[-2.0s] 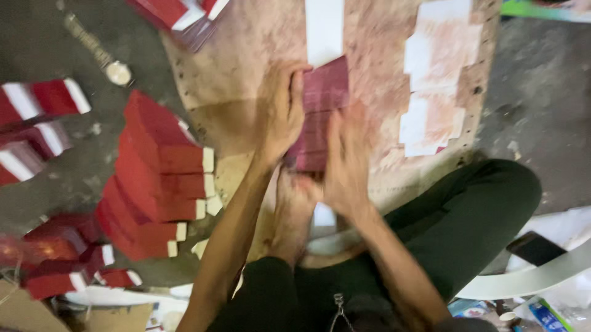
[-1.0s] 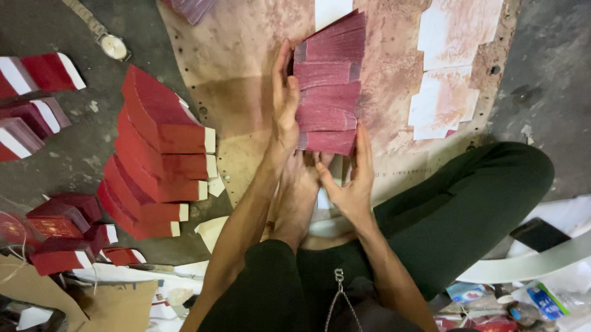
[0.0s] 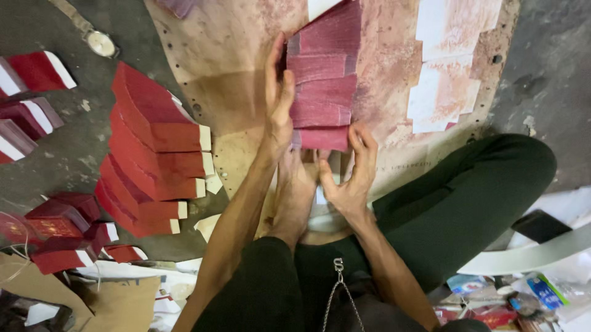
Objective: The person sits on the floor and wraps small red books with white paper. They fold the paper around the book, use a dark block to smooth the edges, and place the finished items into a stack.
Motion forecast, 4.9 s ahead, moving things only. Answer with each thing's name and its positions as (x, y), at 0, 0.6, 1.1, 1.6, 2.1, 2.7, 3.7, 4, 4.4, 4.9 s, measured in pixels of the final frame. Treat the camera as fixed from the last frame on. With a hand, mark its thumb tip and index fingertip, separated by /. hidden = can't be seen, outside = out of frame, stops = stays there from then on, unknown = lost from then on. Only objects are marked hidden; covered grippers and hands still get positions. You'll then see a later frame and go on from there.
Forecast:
stack of red folded cartons: (323, 81) (322, 82) (327, 78) (322, 93) (307, 97) (320, 84) (305, 105) (313, 104) (318, 99) (320, 102)
left hand: (288, 80)/(276, 38) (294, 75)/(283, 40) (282, 53)/(302, 26) (303, 51)/(291, 12) (294, 54)/(300, 43) (298, 65)/(306, 53) (295, 76)/(298, 64) (295, 69)/(287, 43) (298, 70)/(303, 64) (307, 145)/(286, 64)
right hand: (324, 159)/(351, 128) (326, 151)/(385, 119) (284, 175)/(309, 120) (396, 75)/(390, 26) (304, 98)/(342, 31) (287, 134)/(325, 60) (295, 133)/(328, 68) (338, 80)/(371, 23) (333, 116)/(350, 53) (330, 156)/(333, 82)

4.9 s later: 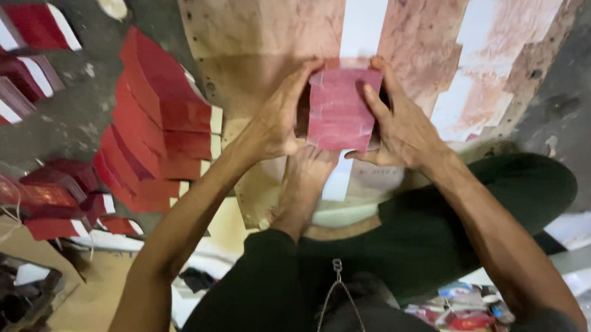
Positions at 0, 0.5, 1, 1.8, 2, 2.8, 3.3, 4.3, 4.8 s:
stack of red folded cartons: (342, 108) (341, 106) (366, 53) (372, 40) (362, 43) (371, 74) (362, 74) (350, 32) (351, 47)
white paper strip: (363, 32) (363, 32) (363, 32) (363, 32) (363, 32) (363, 32) outside (341, 94) (372, 103)
left hand: (322, 149)/(312, 66) (318, 140)/(316, 63) (332, 64)/(335, 17) (340, 52)/(336, 25) (335, 44)/(335, 13) (344, 78)/(377, 21) (343, 83)/(361, 36) (315, 73)/(353, 22) (329, 75)/(349, 46)
right hand: (344, 162)/(361, 89) (357, 148)/(376, 60) (394, 78)/(403, 9) (402, 57)/(408, 3) (396, 57)/(399, 6) (391, 15)/outside outside (360, 52)/outside outside

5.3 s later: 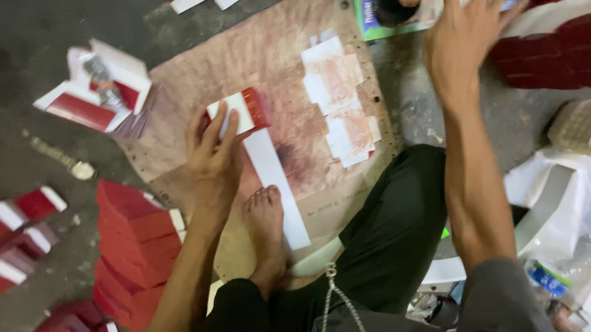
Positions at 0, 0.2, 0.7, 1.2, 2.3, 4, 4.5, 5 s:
stack of red folded cartons: (237, 114) (231, 91) (237, 110) (237, 113) (233, 131) (249, 157) (261, 151) (255, 152)
white paper strip: (259, 146) (248, 133) (259, 174) (243, 107) (218, 156) (248, 157) (258, 155) (247, 157)
left hand: (236, 132)/(236, 108) (231, 126)/(232, 99) (243, 131)/(240, 113) (232, 134)/(240, 119) (238, 148)/(205, 93) (261, 176)/(214, 129) (267, 180)/(235, 136) (264, 178)/(222, 131)
right hand: (450, 24)/outside (307, 203)/(301, 179) (303, 245)/(279, 237) (249, 109)/(236, 93) (264, 152)/(239, 128) (256, 134)/(247, 127) (375, 65)/(378, 50) unknown

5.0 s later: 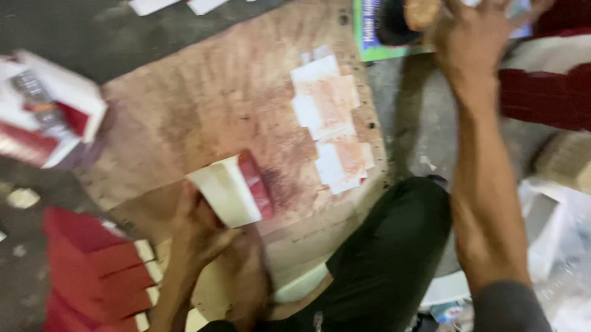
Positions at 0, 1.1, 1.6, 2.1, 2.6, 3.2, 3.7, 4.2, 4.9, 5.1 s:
stack of red folded cartons: (235, 190) (235, 208) (230, 228) (254, 219) (250, 252) (234, 224) (241, 183) (233, 204) (237, 196) (230, 195)
white paper strip: (226, 192) (233, 231) (222, 231) (247, 216) (238, 223) (227, 234) (234, 167) (229, 187) (233, 180) (232, 175)
left hand: (246, 216)/(198, 170) (249, 233)/(198, 194) (245, 224)/(213, 193) (252, 208)/(246, 212) (256, 250)/(244, 214) (237, 215)/(218, 182) (229, 203)/(215, 189) (217, 215)/(206, 208) (211, 215)/(199, 221) (208, 214)/(199, 216)

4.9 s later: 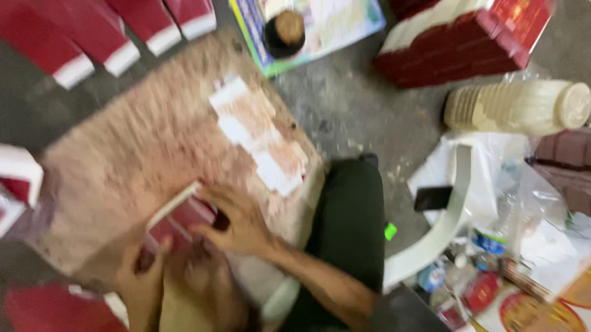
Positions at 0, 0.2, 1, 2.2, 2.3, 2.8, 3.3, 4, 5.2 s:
stack of red folded cartons: (182, 219) (175, 221) (182, 219) (186, 233) (187, 230) (186, 230) (190, 231) (191, 226) (188, 226)
white paper strip: (173, 205) (171, 201) (183, 221) (186, 234) stops
banded bundle of red cartons: (513, 28) (513, 28) (513, 28) (513, 28) (513, 28) (535, 57) (408, 129) (412, 134) (416, 132)
single flat red carton: (524, 18) (524, 18) (524, 18) (524, 18) (524, 18) (457, 88) (416, 130) (419, 134) (425, 131)
left hand: (165, 249)/(155, 259) (161, 249)/(154, 254) (165, 250)/(153, 238) (167, 254)/(160, 243) (166, 253)/(158, 244) (168, 251)/(157, 244) (173, 252)/(158, 245) (171, 249)/(155, 242) (169, 249)/(155, 240)
right hand: (186, 236)/(194, 193) (193, 247)/(203, 186) (197, 223)/(206, 204) (383, 104)/(441, 74) (448, 34)/(554, 1) (521, 64)/(582, 47) (378, 136)/(422, 125) (384, 137)/(406, 130) (405, 134)/(407, 133)

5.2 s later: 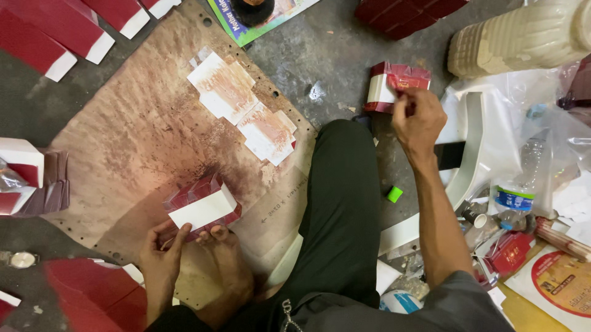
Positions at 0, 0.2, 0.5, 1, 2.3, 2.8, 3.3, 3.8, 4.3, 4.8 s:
banded bundle of red cartons: (397, 88) (395, 86) (395, 86) (395, 86) (395, 86) (395, 86) (395, 86) (387, 85) outside outside
single flat red carton: (406, 85) (418, 86) (427, 84) (478, 112) (383, 159) stops
banded bundle of red cartons with printed top: hidden hidden hidden hidden outside (346, 36) (318, 29) (312, 35) stops
right hand: (407, 95)/(409, 93) (428, 91)/(426, 92) (448, 97)/(442, 99) (486, 126)/(486, 121) outside (329, 66)/(390, 19) (307, 77)/(344, 27) (378, 96)/(437, 72) outside (224, 198)/(232, 173)

